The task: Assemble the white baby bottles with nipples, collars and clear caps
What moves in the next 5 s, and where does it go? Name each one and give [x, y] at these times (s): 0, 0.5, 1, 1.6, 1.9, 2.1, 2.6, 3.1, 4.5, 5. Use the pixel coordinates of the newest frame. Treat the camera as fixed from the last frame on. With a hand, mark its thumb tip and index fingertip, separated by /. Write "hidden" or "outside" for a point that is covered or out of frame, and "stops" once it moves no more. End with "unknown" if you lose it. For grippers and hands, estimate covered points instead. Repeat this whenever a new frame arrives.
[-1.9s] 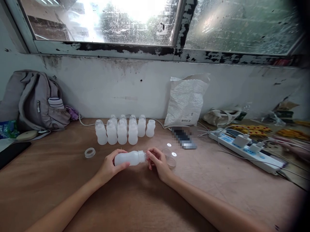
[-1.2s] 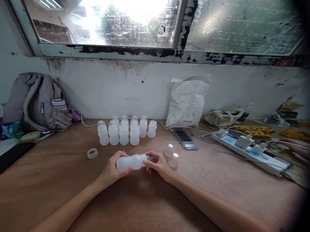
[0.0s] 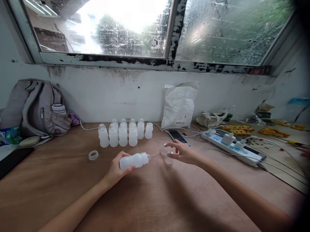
white baby bottle with nipple and collar: [134, 161] [133, 159] [134, 161] [137, 168] [137, 171] [137, 168] [139, 164] [147, 137] [144, 137] [144, 137]
clear dome cap: [166, 152] [159, 152] [149, 158] [153, 167] [154, 170] [152, 166] [150, 151] [148, 127] [144, 127] [144, 127]
translucent white collar ring: [93, 155] [93, 155] [93, 155] [93, 155] [93, 155] [93, 155] [93, 155] [93, 155] [122, 153] [124, 152]
left hand: [134, 165]/[130, 159] [133, 164]/[130, 156] [135, 166]/[131, 157] [135, 177]/[131, 163] [135, 181]/[131, 166] [136, 176]/[131, 165] [137, 173]/[137, 159] [119, 163]/[120, 149] [126, 154]/[125, 147] [121, 146]/[123, 146]
right hand: [167, 154]/[165, 149] [163, 151]/[161, 149] [154, 156]/[154, 155] [156, 172]/[149, 162] [155, 175]/[148, 167] [155, 167]/[149, 162] [146, 156]/[144, 155] [144, 142]/[148, 132] [135, 149]/[132, 148] [127, 151]/[126, 150]

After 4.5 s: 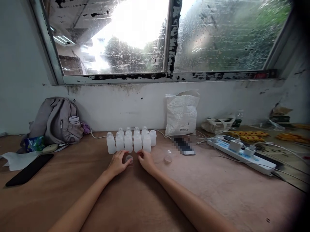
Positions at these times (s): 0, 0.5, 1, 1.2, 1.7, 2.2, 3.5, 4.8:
left hand: [131, 160]/[131, 154] [126, 152]/[128, 152] [130, 159]/[130, 157] [130, 160]/[130, 159] [130, 162]/[131, 158] [129, 161]/[130, 158] [130, 159]/[130, 158] [129, 162]/[130, 159]
right hand: [140, 155]/[136, 154] [132, 157]/[131, 156] [133, 160]/[132, 157] [134, 160]/[132, 158] [134, 161]/[132, 159] [133, 160]/[132, 159] [133, 159]/[131, 159] [134, 162]/[132, 160]

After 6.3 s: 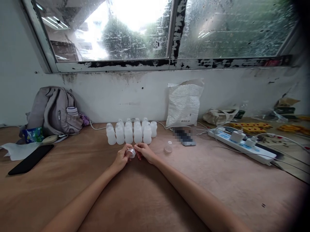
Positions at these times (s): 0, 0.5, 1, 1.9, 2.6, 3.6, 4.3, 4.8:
white baby bottle: [154, 129] [154, 129] [154, 129] [154, 130] [146, 140] [145, 150] [149, 153] [143, 151]
translucent white collar ring: [132, 153] [133, 153] [133, 151] [133, 155] [128, 133] [146, 144] [150, 142] [150, 144]
clear silicone nipple: [133, 151] [135, 151] [135, 147] [133, 153] [128, 131] [146, 142] [151, 138] [153, 141]
left hand: [132, 152]/[133, 151] [133, 153]/[135, 152] [136, 150]/[134, 144] [136, 154]/[135, 151] [130, 133]/[130, 128] [146, 150]/[144, 141] [153, 161]/[153, 153] [148, 153]/[149, 149]
right hand: [133, 145]/[135, 150] [134, 144]/[137, 150] [135, 142]/[138, 145] [156, 129]/[156, 127] [150, 136]/[152, 126] [148, 147]/[145, 136] [151, 137]/[149, 138] [153, 140]/[153, 143]

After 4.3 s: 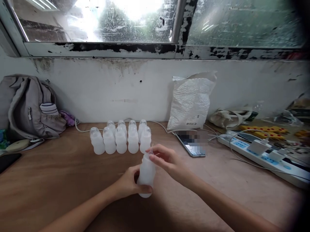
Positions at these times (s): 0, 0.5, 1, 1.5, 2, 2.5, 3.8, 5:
white baby bottle: [146, 179] [137, 172] [137, 173] [132, 174] [127, 176] [125, 177] [126, 174] [126, 182]
translucent white collar ring: [149, 160] [149, 159] [151, 165] [148, 167] [145, 172] [143, 175] [143, 169] [143, 177]
clear silicone nipple: [150, 153] [153, 155] [156, 163] [154, 167] [152, 171] [150, 175] [149, 169] [150, 176]
left hand: [152, 190]/[152, 174] [145, 175]/[146, 166] [142, 177]/[146, 169] [134, 175]/[142, 173] [131, 167]/[136, 183] [129, 168]/[133, 186] [129, 164]/[135, 180] [130, 186]/[137, 185]
right hand: [151, 155]/[147, 153] [153, 155]/[152, 158] [153, 160]/[150, 160] [146, 171]/[147, 166] [146, 180]/[144, 166] [145, 185]/[142, 172] [150, 165]/[155, 176] [143, 185]/[141, 172]

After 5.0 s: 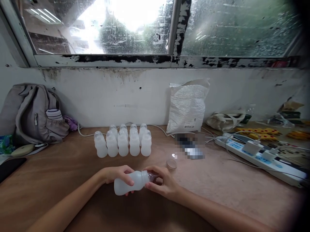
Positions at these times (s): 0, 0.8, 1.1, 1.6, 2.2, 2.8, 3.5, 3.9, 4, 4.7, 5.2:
white baby bottle: [129, 183] [142, 178] [149, 200] [146, 172] [129, 178] [123, 179] [123, 183] [122, 183] [122, 184] [123, 189] [126, 204]
clear dome cap: [172, 162] [172, 162] [172, 162] [172, 162] [173, 162] [141, 171] [140, 177] [140, 177] [140, 178] [141, 182] [147, 200]
translucent white collar ring: [145, 178] [152, 174] [159, 175] [149, 154] [140, 173] [134, 173] [136, 177] [135, 178] [134, 179] [136, 183] [142, 200]
clear silicone nipple: [152, 177] [159, 172] [162, 171] [152, 150] [145, 170] [140, 170] [141, 175] [140, 176] [140, 176] [142, 181] hidden
left hand: [133, 186]/[140, 186] [144, 192]/[147, 178] [160, 199]/[160, 196] [156, 178]/[152, 166] [132, 189]/[129, 171] [125, 185]/[125, 169] [127, 191]/[127, 173] [127, 190]/[127, 175] [126, 191]/[127, 175] [127, 197]/[128, 175] [131, 215]/[133, 188]
right hand: [145, 185]/[144, 174] [150, 169]/[153, 178] [155, 174]/[147, 168] [140, 156]/[141, 153] [168, 161]/[167, 155] [145, 170]/[141, 163] [145, 171]/[145, 174] [144, 173]/[143, 173] [144, 173]/[144, 174] [146, 176]/[148, 179] [142, 182]/[147, 194]

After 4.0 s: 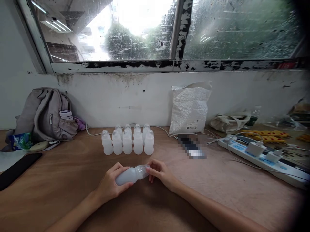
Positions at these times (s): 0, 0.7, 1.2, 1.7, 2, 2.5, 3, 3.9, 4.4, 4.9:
white baby bottle: [127, 177] [128, 181] [131, 193] [131, 196] [134, 203] [134, 196] [141, 169] [160, 141] [156, 137] [156, 137]
clear dome cap: [143, 171] [144, 175] [149, 190] [151, 194] [153, 202] [152, 192] [144, 158] [162, 131] [156, 127] [156, 127]
translucent white collar ring: [138, 173] [140, 176] [145, 190] [147, 194] [150, 202] [148, 193] [143, 161] [161, 134] [156, 130] [156, 130]
left hand: [131, 182]/[131, 169] [131, 188]/[132, 169] [135, 202]/[137, 180] [138, 206]/[139, 186] [140, 214]/[143, 192] [140, 205]/[141, 182] [148, 176]/[143, 164] [125, 169]/[127, 161] stops
right hand: [147, 168]/[147, 169] [148, 170]/[151, 173] [145, 175]/[149, 186] [149, 182]/[151, 193] [150, 191]/[153, 202] [149, 175]/[150, 187] [150, 164]/[146, 158] [160, 146]/[162, 140] [162, 143]/[163, 137] [170, 145]/[173, 140]

